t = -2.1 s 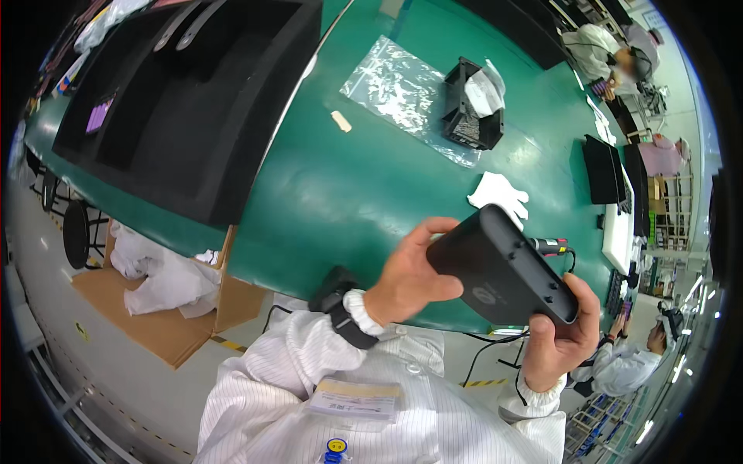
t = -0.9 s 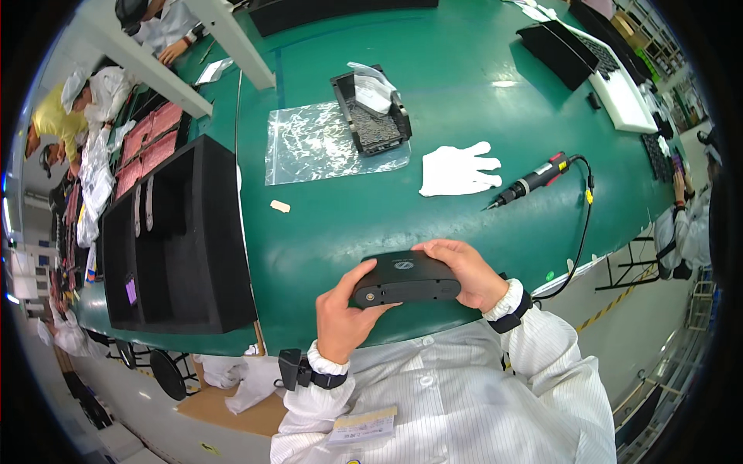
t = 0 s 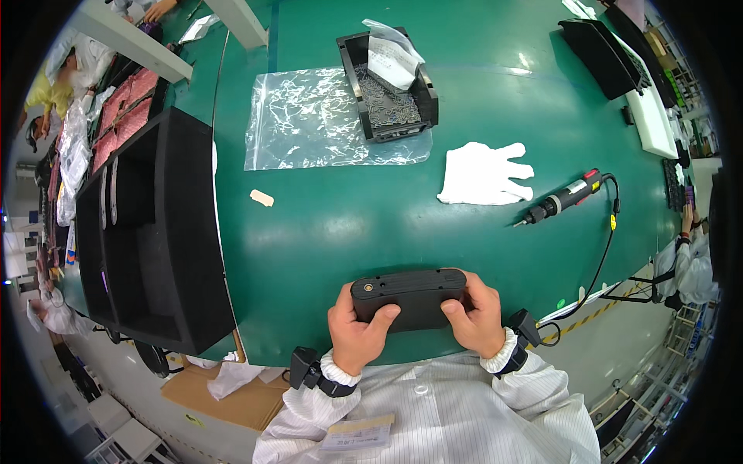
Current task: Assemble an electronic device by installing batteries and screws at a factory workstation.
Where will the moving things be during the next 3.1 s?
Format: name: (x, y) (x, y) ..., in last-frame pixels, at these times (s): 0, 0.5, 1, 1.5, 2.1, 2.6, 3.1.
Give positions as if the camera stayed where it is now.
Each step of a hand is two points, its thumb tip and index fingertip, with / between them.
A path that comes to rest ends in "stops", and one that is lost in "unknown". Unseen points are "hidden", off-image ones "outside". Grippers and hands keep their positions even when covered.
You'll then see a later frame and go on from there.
black rounded device housing: (409, 297) (417, 304) (421, 363) (420, 393) (409, 359) (423, 300) (424, 302)
left hand: (395, 302)/(375, 286) (404, 311)/(382, 292) (414, 370)/(395, 337) (417, 393)/(401, 366) (404, 376)/(368, 346) (416, 323)/(391, 285) (373, 328)/(388, 295)
right hand: (436, 302)/(444, 271) (441, 313)/(445, 275) (445, 386)/(450, 356) (434, 410)/(439, 392) (446, 371)/(453, 335) (453, 309)/(462, 278) (480, 303)/(453, 282)

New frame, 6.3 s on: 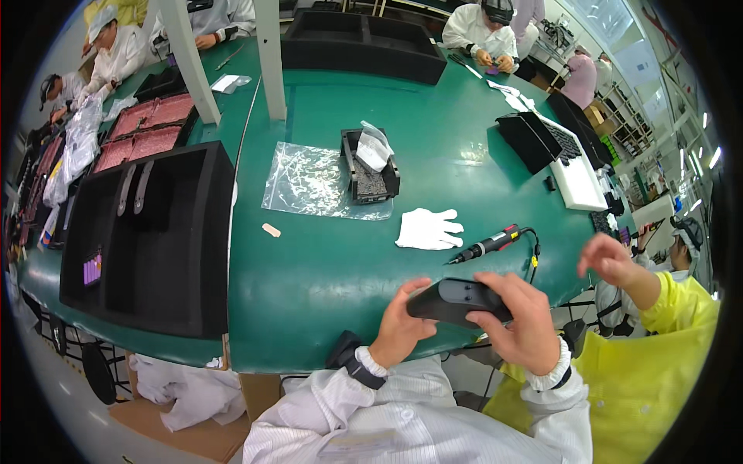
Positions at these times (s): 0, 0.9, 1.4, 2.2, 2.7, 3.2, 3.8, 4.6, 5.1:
black rounded device housing: (460, 302) (440, 297) (435, 292) (423, 299) (423, 290) (510, 266) stops
left hand: (438, 331)/(428, 281) (409, 314)/(414, 290) (409, 304)/(401, 292) (397, 317)/(387, 296) (410, 310)/(402, 285) (374, 305)/(368, 295) (332, 305)/(329, 301) stops
right hand: (477, 317)/(483, 279) (425, 316)/(434, 288) (442, 305)/(436, 291) (442, 306)/(432, 307) (438, 320)/(443, 299) (448, 308)/(454, 299) (414, 332)/(416, 328) (454, 313)/(448, 306) (477, 309)/(469, 301)

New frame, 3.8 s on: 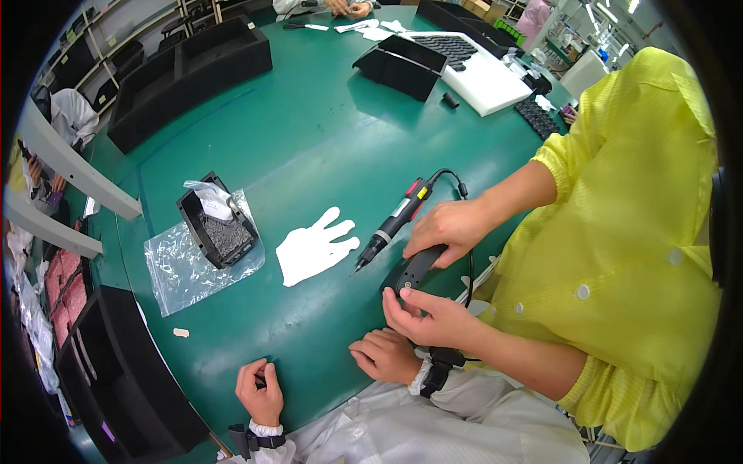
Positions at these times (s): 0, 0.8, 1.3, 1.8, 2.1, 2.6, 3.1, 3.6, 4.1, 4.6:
right hand: (355, 355)/(355, 351) (389, 315)/(378, 313) (412, 300)/(398, 297) (417, 300)/(399, 297) (395, 309)/(379, 311) (355, 355)/(355, 354) (353, 355)/(354, 353) (368, 345)/(365, 340) (355, 355)/(358, 355) (358, 346)/(358, 346)

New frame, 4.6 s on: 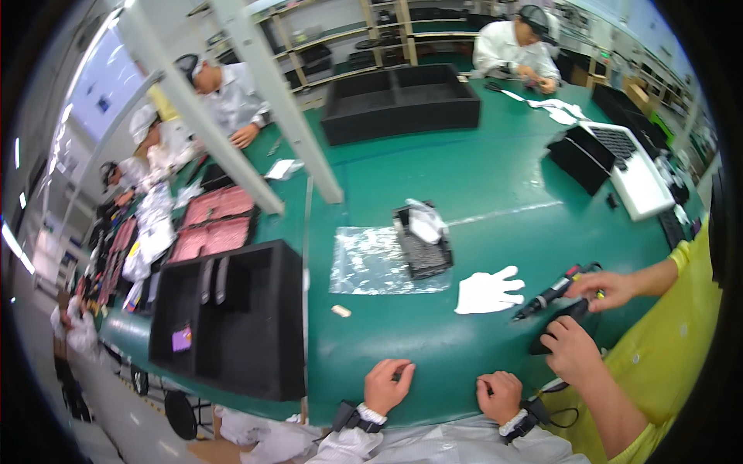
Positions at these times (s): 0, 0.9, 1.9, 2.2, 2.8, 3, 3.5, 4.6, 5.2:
black rounded device housing: (562, 325) (562, 325) (562, 325) (562, 325) (562, 325) (562, 325) (562, 325) (503, 359) (499, 362)
left hand: (412, 365)/(408, 364) (405, 366)/(403, 363) (412, 365)/(408, 360) (419, 340)/(415, 335) (407, 336)/(405, 335) (406, 338)/(404, 336) (508, 374)/(509, 329) (487, 371)/(473, 354) (498, 366)/(486, 346)
right hand: (482, 384)/(482, 384) (480, 386)/(480, 384) (484, 386)/(484, 387) (482, 386)/(483, 385) (476, 386)/(479, 386) (476, 385)/(478, 386) (496, 386)/(497, 384) (527, 370)/(507, 360) (539, 364)/(518, 349)

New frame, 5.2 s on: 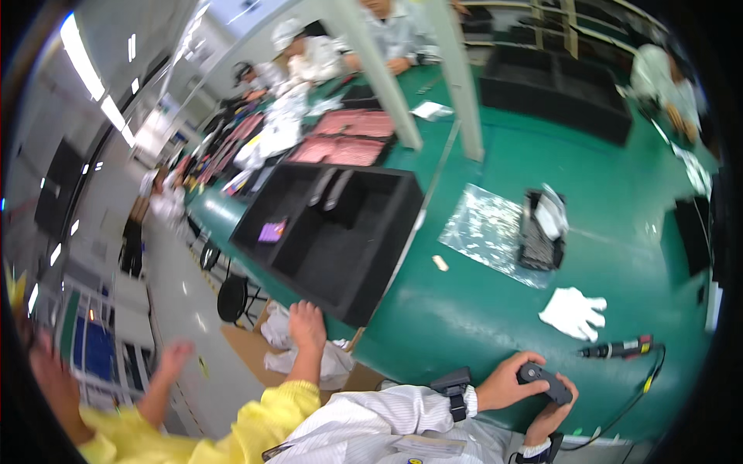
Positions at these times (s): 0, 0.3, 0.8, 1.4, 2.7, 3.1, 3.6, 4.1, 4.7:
black rounded device housing: (543, 383) (547, 379) (546, 361) (547, 355) hidden (559, 359) (501, 360) (480, 356) (476, 351)
left hand: (540, 386)/(541, 361) (533, 387)/(538, 352) (485, 346)/(486, 328) (487, 339)/(486, 328) (486, 341)/(485, 330) (484, 341)/(483, 330) (481, 350)/(484, 320) (479, 362)/(470, 337) (471, 360)/(461, 347)
right hand: (570, 406)/(563, 381) (547, 393)/(571, 372) (546, 372)/(560, 360) (546, 366)/(561, 355) unknown

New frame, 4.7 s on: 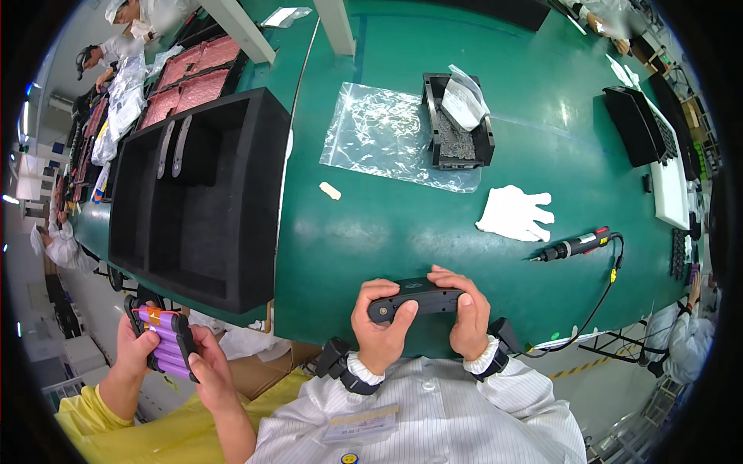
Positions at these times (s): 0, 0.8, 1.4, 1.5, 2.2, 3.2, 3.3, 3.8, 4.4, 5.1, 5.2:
black rounded device housing: (416, 300) (434, 288) (432, 279) (432, 278) (430, 281) (420, 295) (418, 298) (420, 297) (421, 284) (419, 295) (426, 296)
left hand: (411, 304)/(393, 291) (426, 290)/(408, 275) (427, 281)/(407, 267) (428, 281)/(407, 267) (425, 282)/(406, 269) (385, 305)/(398, 279) (380, 307)/(395, 281) (379, 311)/(395, 283) (408, 297)/(399, 272) (398, 304)/(396, 279) (377, 324)/(391, 294)
right hand: (465, 294)/(439, 282) (453, 284)/(451, 271) (447, 272)/(450, 265) (448, 272)/(451, 265) (446, 277)/(449, 269) (470, 288)/(451, 273) (467, 289)/(445, 278) (463, 288)/(446, 278) (456, 141)/(459, 135) (461, 133)/(462, 134) (474, 141)/(472, 139)

